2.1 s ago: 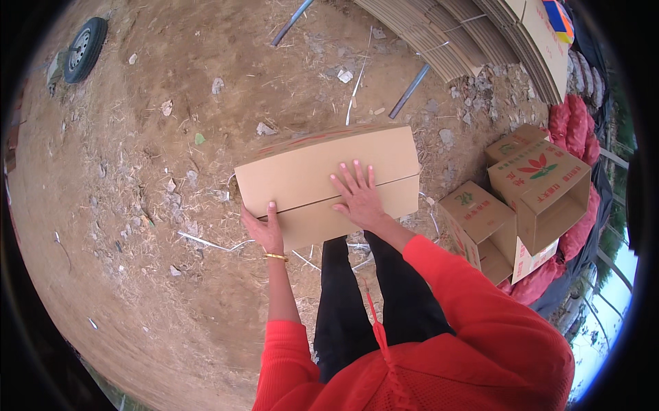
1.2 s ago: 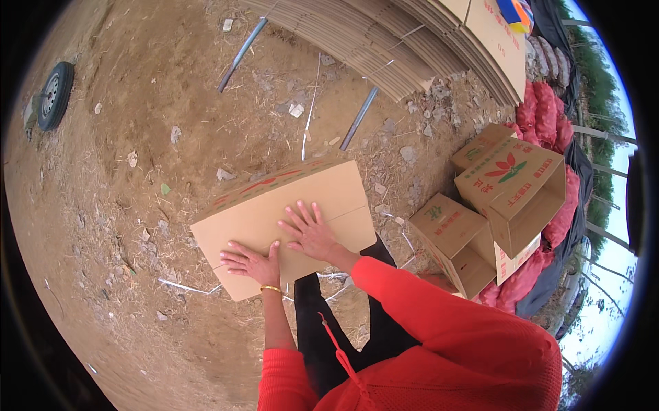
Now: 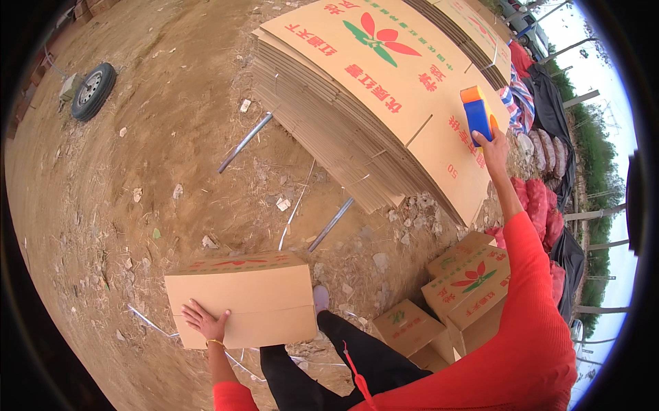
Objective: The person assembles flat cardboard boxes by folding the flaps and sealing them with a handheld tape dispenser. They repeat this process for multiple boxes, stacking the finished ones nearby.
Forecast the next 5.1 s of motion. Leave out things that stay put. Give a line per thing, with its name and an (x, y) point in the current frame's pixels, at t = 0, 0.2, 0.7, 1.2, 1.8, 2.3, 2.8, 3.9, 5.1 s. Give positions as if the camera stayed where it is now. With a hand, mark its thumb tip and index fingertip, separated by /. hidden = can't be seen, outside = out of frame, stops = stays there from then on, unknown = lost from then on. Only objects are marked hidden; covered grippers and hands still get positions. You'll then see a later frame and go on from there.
assembled cardboard box: (242, 301) (242, 304) (237, 305) (222, 302) (178, 320) (178, 320) (178, 320) (218, 299) (196, 305)
blue and orange tape dispenser: (478, 115) (472, 113) (287, 251) (195, 281) (189, 319) (186, 343) (202, 337) (206, 327) (239, 318)
left hand: (229, 314)/(188, 300) (232, 312)/(191, 301) (246, 306)/(205, 295) (253, 300)/(215, 288) (197, 305)/(202, 293) (191, 317)/(196, 317) (175, 299)/(178, 299) (212, 289)/(211, 287) (207, 295)/(197, 292)
right hand: (475, 132)/(488, 135) (471, 138)/(481, 140) (324, 278)/(337, 258) (236, 300)/(247, 286) (229, 336)/(230, 312) (217, 352)/(226, 336) (226, 340)/(241, 333) (230, 331)/(241, 326) (259, 324)/(280, 316)

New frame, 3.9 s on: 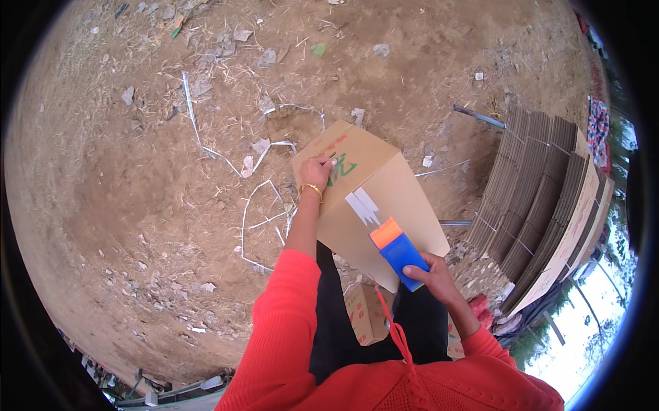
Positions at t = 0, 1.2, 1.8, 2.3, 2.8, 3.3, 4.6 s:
assembled cardboard box: (371, 200) (383, 210) (390, 222) (394, 234) (392, 232) (390, 230) (407, 237)
blue and orange tape dispenser: (399, 253) (399, 254) (387, 251) (412, 281) (414, 281) (411, 279) (384, 252)
left hand: (335, 164)/(328, 157) (364, 185)/(344, 165) (379, 216)/(380, 188) (364, 203)/(366, 175) unknown
right hand: (405, 269)/(404, 264) (400, 266)/(410, 269) (386, 257)/(396, 261) (413, 287)/(418, 286) (414, 288)/(418, 285) (410, 288)/(414, 279) (376, 250)/(378, 253)

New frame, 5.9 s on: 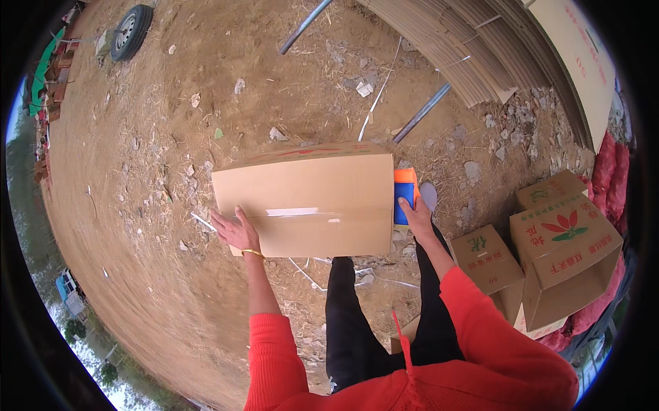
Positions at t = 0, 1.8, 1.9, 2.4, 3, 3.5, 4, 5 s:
assembled cardboard box: (304, 202) (302, 187) (302, 187) (302, 187) (312, 181) (307, 181) (301, 184) (289, 177)
blue and orange tape dispenser: (406, 195) (313, 214) (340, 210) (313, 197) (349, 194) (348, 194) (363, 194) (360, 184)
left hand: (238, 206)/(211, 210) (261, 196)/(264, 199) (220, 185)/(222, 187) (221, 156)/(223, 162) (274, 157)/(276, 159) (264, 149)/(279, 151) (266, 162)/(257, 157) (229, 167)/(230, 182)
right hand: (399, 198)/(408, 204) (319, 229)/(330, 206) (344, 224)/(352, 204) (313, 214)/(328, 198) (348, 206)/(359, 196) (347, 205)/(357, 191) (365, 210)/(384, 196) (355, 189)/(363, 185)

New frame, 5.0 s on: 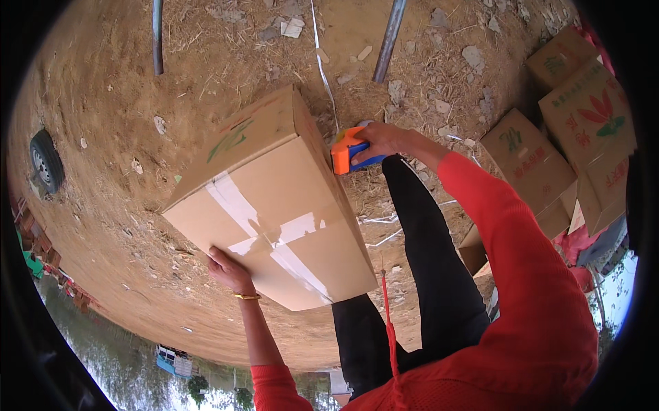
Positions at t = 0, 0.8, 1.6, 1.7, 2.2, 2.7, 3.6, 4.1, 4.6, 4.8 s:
assembled cardboard box: (273, 206) (278, 207) (289, 209) (292, 210) (300, 196) (300, 196) (302, 192) (284, 222) (277, 242) (280, 247)
blue and orange tape dispenser: (356, 150) (359, 158) (392, 178) (400, 204) (333, 295) (336, 320) (335, 315) (339, 302) (372, 277) (414, 251)
left hand: (207, 248)/(222, 249) (214, 238)/(219, 237) (216, 225)/(228, 208) (215, 225)/(220, 210) (297, 297)/(301, 290) (246, 273)/(249, 271) (287, 221)/(275, 221) (264, 236)/(267, 218) (284, 254)/(268, 247) (276, 258)/(266, 254)
right hand: (354, 162)/(360, 145) (337, 158)/(357, 165) (389, 187)/(398, 179) (396, 221)/(402, 201) (340, 319)/(350, 287) (334, 336)/(350, 311) (333, 331)/(346, 308) (336, 318)/(355, 296) (375, 296)/(391, 272) (420, 267)/(434, 245)

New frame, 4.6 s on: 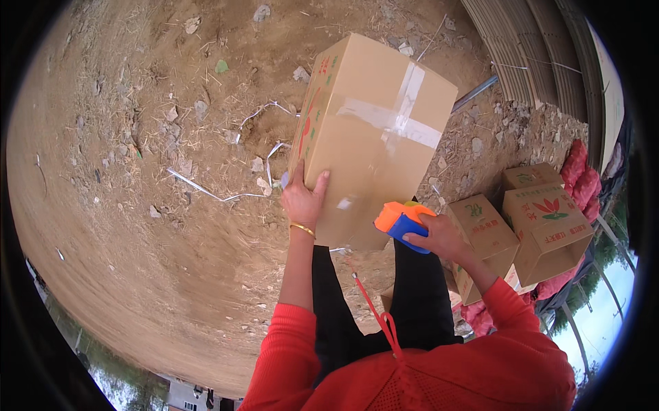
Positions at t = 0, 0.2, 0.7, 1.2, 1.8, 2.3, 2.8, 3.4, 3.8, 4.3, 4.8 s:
assembled cardboard box: (371, 142) (388, 141) (354, 136) (343, 132) (358, 137) (341, 131) (443, 178) (507, 380) outside (469, 361) (472, 358)
blue and orange tape dispenser: (406, 223) (429, 222) (393, 205) (377, 186) (381, 196) (370, 177) hidden hidden hidden (418, 311) (396, 323)
left hand: (325, 172)/(301, 163) (315, 172)/(293, 168) (273, 178)/(260, 187) (261, 179)/(254, 193) (278, 172)/(263, 181) (256, 172)/(253, 171) (330, 146)/(328, 143) (474, 345)/(500, 311) (466, 393)/(480, 388) (452, 330)/(455, 332) (464, 320)/(465, 328)
right hand: (407, 238)/(420, 225) (433, 234)/(442, 224) (398, 216)/(399, 206) (377, 193)/(379, 191) (371, 188)/(374, 198) (360, 170)/(367, 180) (362, 196)/(364, 205) (348, 277)/(335, 277) (428, 314)/(422, 305) (423, 313)/(420, 305) (400, 326)/(396, 318)

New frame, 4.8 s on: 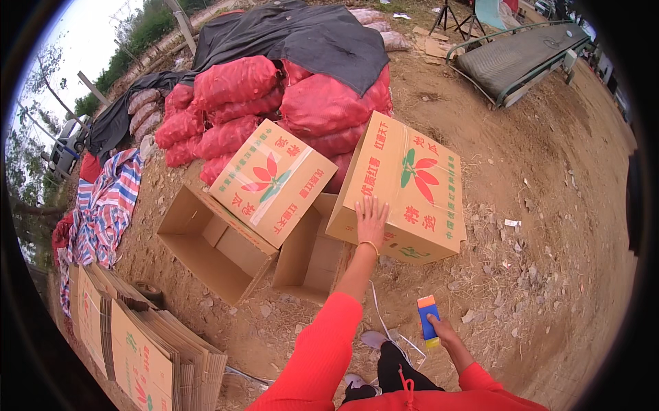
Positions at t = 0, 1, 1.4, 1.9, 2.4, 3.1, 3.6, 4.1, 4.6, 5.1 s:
assembled cardboard box: (399, 187) (350, 249) (350, 249) (350, 249) hidden hidden hidden hidden hidden hidden
blue and orange tape dispenser: (429, 321) (300, 315) (207, 340) (188, 329) (173, 311) (168, 318) (163, 334) (169, 371) (189, 405) outside
flat printed cardboard box: (139, 365) (139, 365) (139, 365) (147, 367) (159, 372) (181, 373) (184, 375) (189, 377) (168, 400) (168, 400)
left hand: (378, 223)/(385, 202) (259, 393)/(257, 392) (197, 381)/(199, 379) (184, 364)/(187, 363) (210, 371)/(214, 369) (228, 387)/(229, 384) (229, 389)/(230, 384) outside outside outside
right hand: (430, 315)/(425, 321) (296, 315)/(304, 319) (200, 339)/(211, 342) (183, 329)/(193, 334) (168, 311)/(179, 314) (163, 318)/(173, 320) (159, 335)/(168, 335) (167, 374)/(175, 371) (189, 409)/(189, 398) outside/(195, 404)

